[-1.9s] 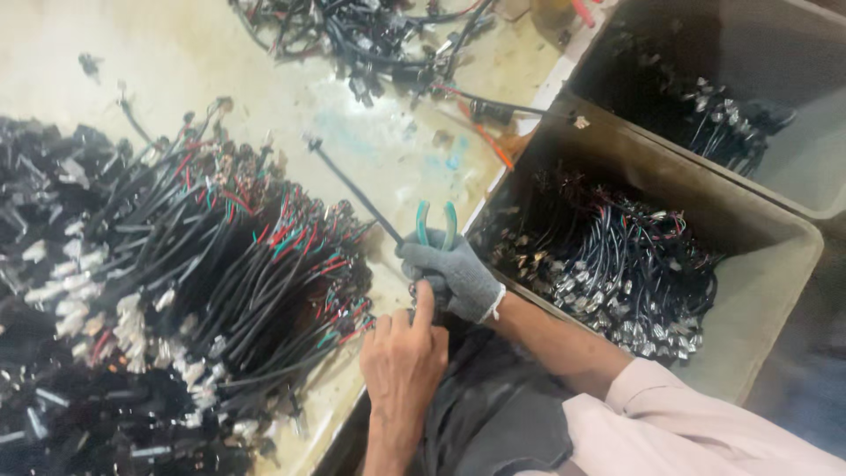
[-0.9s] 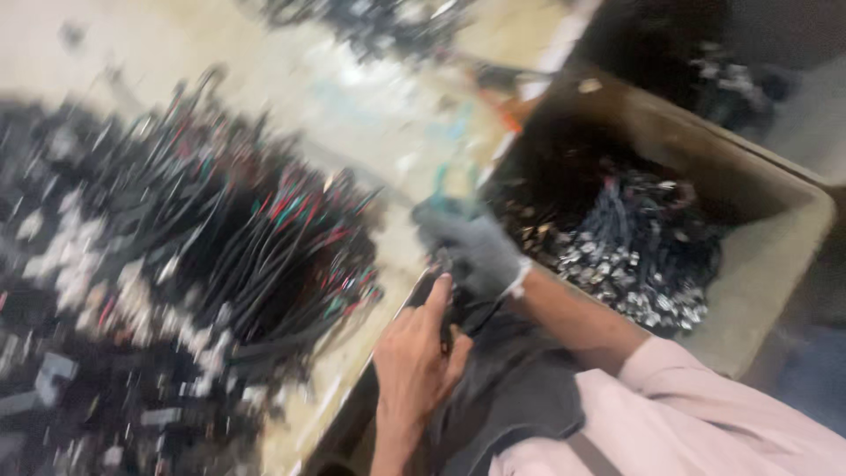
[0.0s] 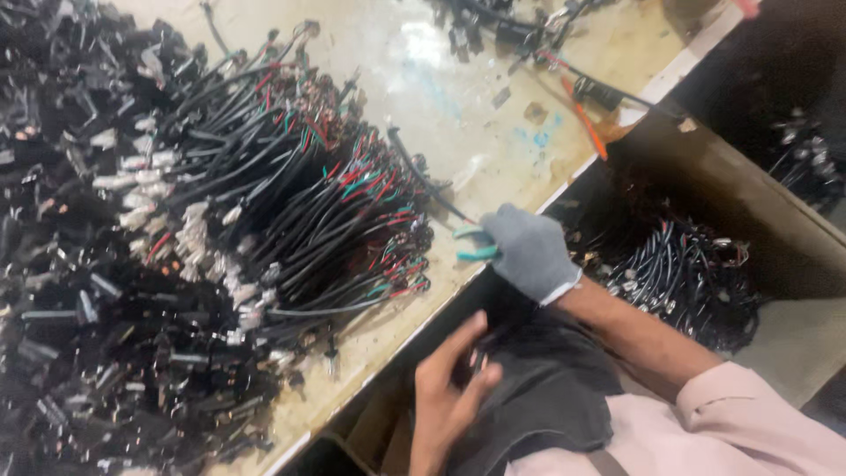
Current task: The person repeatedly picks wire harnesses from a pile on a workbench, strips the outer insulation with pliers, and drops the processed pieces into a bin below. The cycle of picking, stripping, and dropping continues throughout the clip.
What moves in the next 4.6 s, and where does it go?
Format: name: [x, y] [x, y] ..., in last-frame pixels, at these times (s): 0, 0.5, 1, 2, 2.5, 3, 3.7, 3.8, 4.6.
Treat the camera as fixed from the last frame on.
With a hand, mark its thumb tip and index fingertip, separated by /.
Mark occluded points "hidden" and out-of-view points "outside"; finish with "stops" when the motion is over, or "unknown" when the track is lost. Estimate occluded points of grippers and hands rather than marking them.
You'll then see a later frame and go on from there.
teal-handled pliers: [482, 243] [555, 218] [550, 217] [486, 233] [507, 345] [554, 268] [428, 303] [425, 303] [499, 285]
black wire harness: [434, 189] [496, 174] [491, 171] [456, 166] [451, 254] [431, 284] hidden hidden hidden
black ignition lock barrel: [468, 366] hidden hidden [444, 344] [448, 341] [462, 360] hidden hidden hidden
black wire harness: hidden hidden hidden hidden hidden hidden [350, 302] [350, 300] [369, 378]
left hand: [496, 367]/[476, 317] [534, 303]/[528, 253] [527, 301]/[535, 255] [457, 342]/[457, 331] [455, 342]/[457, 319] [473, 363]/[467, 338] [269, 400]/[255, 380] [239, 413]/[243, 387] [440, 369]/[439, 350]
right hand: [481, 240]/[487, 230] [528, 235]/[517, 235] [526, 235]/[515, 233] [504, 229]/[506, 226] [490, 335]/[477, 323] [498, 318]/[506, 314] [444, 300]/[429, 288] [443, 294]/[431, 285] [455, 337]/[440, 318]

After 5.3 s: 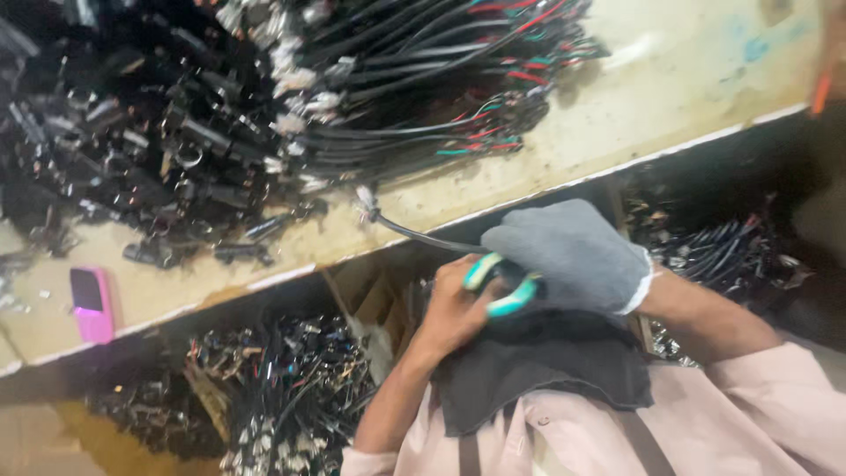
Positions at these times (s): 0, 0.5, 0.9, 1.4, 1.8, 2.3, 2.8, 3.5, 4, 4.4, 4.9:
teal-handled pliers: [505, 282] [495, 233] [488, 197] [514, 160] [501, 306] [532, 265] [617, 189] [549, 169] [555, 146] [542, 294] [584, 167]
black ignition lock barrel: [453, 263] [443, 259] [466, 259] [456, 252] [457, 268] [474, 276] [487, 303] hidden hidden hidden hidden
black wire harness: hidden hidden hidden hidden [404, 215] [410, 222] [420, 241] hidden hidden hidden hidden
black wire harness: hidden hidden hidden [423, 178] [423, 178] [423, 178] [423, 178] [470, 201] [481, 192] [424, 250] [413, 203]
black ignition lock barrel: hidden hidden hidden hidden hidden hidden hidden hidden [473, 277] [482, 270] [465, 221]
left hand: [506, 282]/[503, 275] [458, 258]/[456, 238] [483, 262]/[481, 239] [469, 253]/[475, 236] [478, 264]/[486, 246] [485, 274]/[483, 254] [505, 313]/[494, 254] [286, 233]/[260, 225] [482, 308]/[502, 244] [502, 266]/[510, 249] [476, 217]/[473, 197]
right hand: [508, 294]/[492, 248] outside [495, 177]/[487, 153] [493, 186]/[490, 161] [496, 282]/[482, 270] [502, 270]/[502, 256] [572, 241]/[579, 246] [551, 166]/[549, 135] [562, 145]/[563, 119] [523, 302]/[503, 280] [542, 162]/[545, 161]

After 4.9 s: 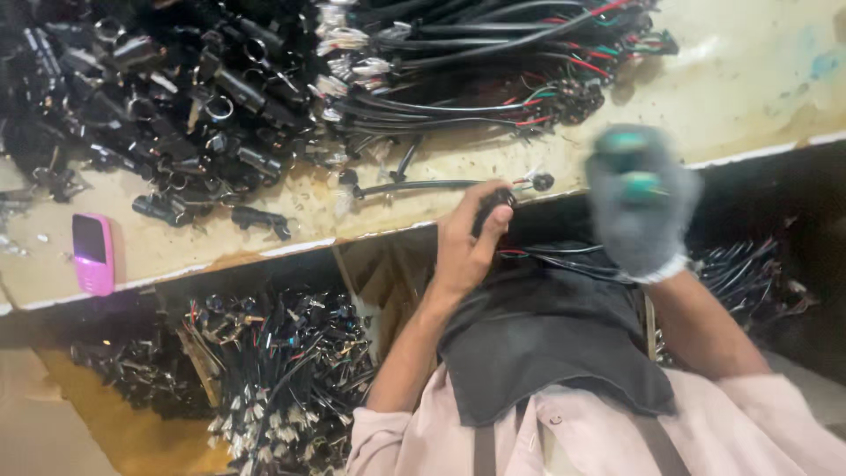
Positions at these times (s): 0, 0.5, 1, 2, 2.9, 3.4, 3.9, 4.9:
teal-handled pliers: [632, 167] [549, 203] [587, 133] [699, 252] [624, 109] [643, 145] [634, 129] [534, 171]
black wire harness: [443, 185] [470, 160] [475, 141] [463, 239] hidden hidden hidden hidden
black ignition lock barrel: [494, 209] [482, 229] [498, 237] [512, 279] hidden hidden hidden hidden
left hand: [507, 206]/[504, 185] [487, 228]/[493, 210] [497, 229]/[512, 222] [532, 282]/[527, 258] [418, 254]/[421, 247] [398, 242]/[403, 239] [373, 255]/[378, 246] [246, 117]/[170, 117]
right hand: [588, 156]/[591, 157] [573, 188]/[565, 178] [573, 157]/[558, 111] [612, 256]/[619, 252] [624, 111]/[637, 85] [634, 141]/[646, 111] [629, 127]/[638, 92] [535, 169]/[535, 134]

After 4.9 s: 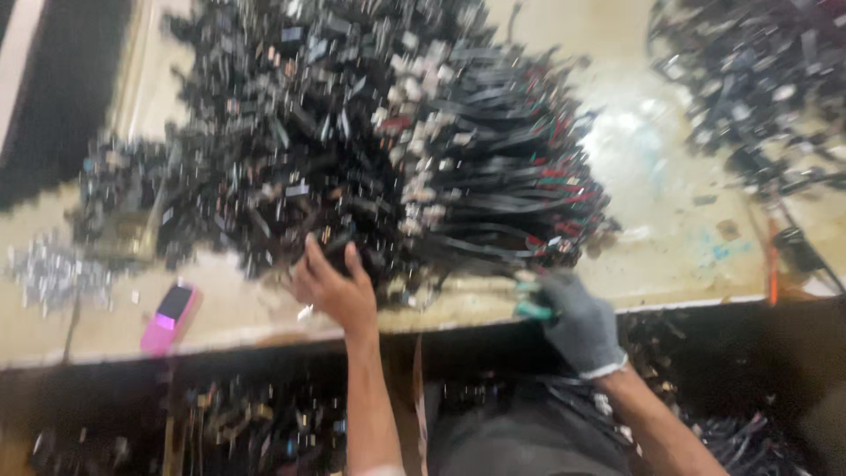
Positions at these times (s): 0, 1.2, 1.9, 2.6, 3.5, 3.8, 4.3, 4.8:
teal-handled pliers: [533, 300] [568, 275] [657, 355] [654, 284] [573, 339] [583, 348] [551, 378] [590, 293]
black wire harness: [482, 271] [483, 258] [464, 324] [481, 331] hidden hidden hidden hidden
black ignition lock barrel: [336, 255] [500, 357] [501, 367] hidden hidden hidden hidden hidden
black wire harness: hidden hidden hidden hidden [469, 296] [475, 300] [461, 316] [473, 321]
black ignition lock barrel: hidden hidden hidden hidden [478, 371] [508, 461] [493, 381] [509, 402]
left hand: [348, 238]/[302, 230] [510, 353]/[509, 335] [512, 368]/[513, 351] [566, 399]/[579, 336] [517, 390]/[494, 362] [510, 458]/[523, 438] [514, 387]/[515, 354] [525, 406]/[518, 356]
right hand: [533, 301]/[532, 274] [544, 300]/[543, 300] [539, 374]/[546, 365] [605, 301]/[601, 296] [542, 351]/[538, 327] [550, 362]/[547, 351] [518, 398]/[515, 372] [551, 328]/[546, 315]

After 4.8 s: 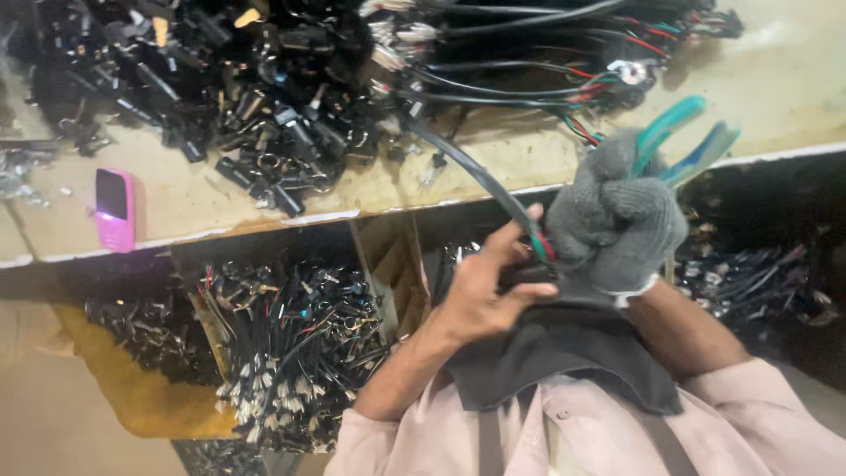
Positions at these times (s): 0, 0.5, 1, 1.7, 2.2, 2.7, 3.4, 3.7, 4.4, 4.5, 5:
teal-handled pliers: [671, 148] [578, 158] [641, 134] [719, 243] [604, 110] [574, 186] [572, 237] [726, 244] [624, 203] [612, 199] [560, 178]
black wire harness: hidden [533, 117] [520, 106] [482, 190] hidden hidden hidden hidden hidden hidden hidden
black ignition lock barrel: hidden hidden [453, 209] [512, 271] hidden hidden hidden hidden hidden hidden hidden
black wire harness: hidden hidden hidden [509, 121] [503, 123] [499, 134] [452, 205] [482, 212] hidden hidden hidden
black ignition lock barrel: hidden hidden hidden hidden hidden [460, 209] [515, 239] [524, 267] hidden hidden hidden
black wire harness: hidden hidden hidden hidden hidden hidden [525, 123] [525, 123] [709, 109] hidden hidden
left hand: [544, 278]/[540, 224] [336, 155]/[331, 120] [467, 222]/[464, 181] [539, 279]/[539, 239] [451, 218]/[465, 191] [464, 223]/[470, 180] [530, 243]/[528, 219] [549, 279]/[549, 241] [364, 133]/[336, 85] [362, 119]/[342, 82] [397, 144]/[377, 119]
right hand: [597, 205]/[589, 183] [589, 155]/[600, 143] [591, 160]/[592, 133] [594, 263]/[618, 261] [599, 114]/[611, 79] [597, 166]/[595, 157] [566, 231]/[570, 234] [639, 271]/[631, 271] [682, 98]/[695, 86] [672, 119]/[680, 110] [551, 175]/[573, 171]

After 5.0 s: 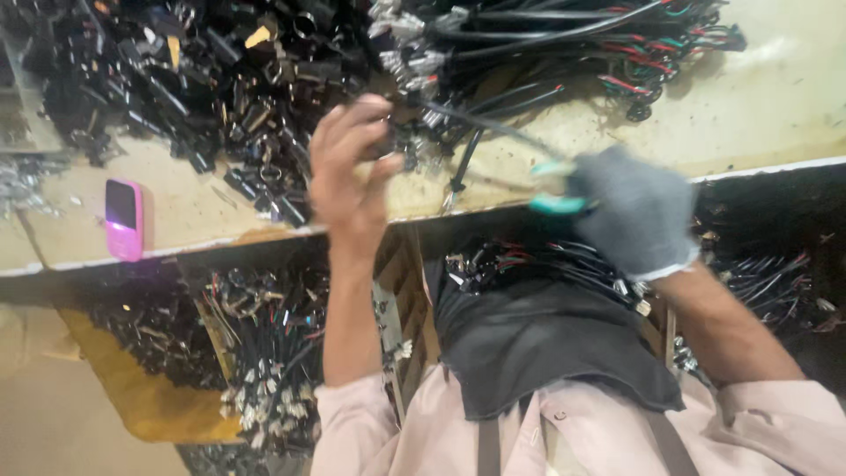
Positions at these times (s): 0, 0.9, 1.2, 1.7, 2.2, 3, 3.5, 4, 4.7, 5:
teal-handled pliers: [560, 189] [585, 132] [559, 287] [704, 218] [690, 170] [718, 141] [593, 209] [656, 231] [692, 167] [553, 126]
black ignition lock barrel: [381, 139] [481, 216] [506, 254] [512, 273] [515, 278] [561, 247] [498, 232] [526, 248] [550, 290] hidden
black wire harness: hidden [496, 100] [467, 190] [478, 197] [481, 189] hidden hidden hidden hidden hidden
black wire harness: hidden hidden hidden hidden hidden hidden [516, 134] [592, 267] [516, 224] [544, 257]
black wire harness: hidden hidden hidden hidden hidden hidden [526, 112] [526, 112] [526, 112] [490, 119]
left hand: [400, 157]/[381, 133] [493, 221]/[490, 186] [534, 254]/[544, 226] [534, 280]/[535, 248] [538, 284]/[524, 228] [565, 252]/[586, 230] [510, 235]/[509, 206] [536, 248]/[549, 227] [575, 309]/[557, 229] [514, 286]/[533, 256]
right hand: [552, 186]/[574, 183] [571, 141]/[592, 135] [551, 273]/[542, 244] [631, 241]/[621, 267] [586, 201]/[589, 200] [672, 118]/[673, 103] [605, 193]/[597, 174] [596, 238]/[597, 208] [615, 219]/[612, 204] [576, 116]/[573, 108]

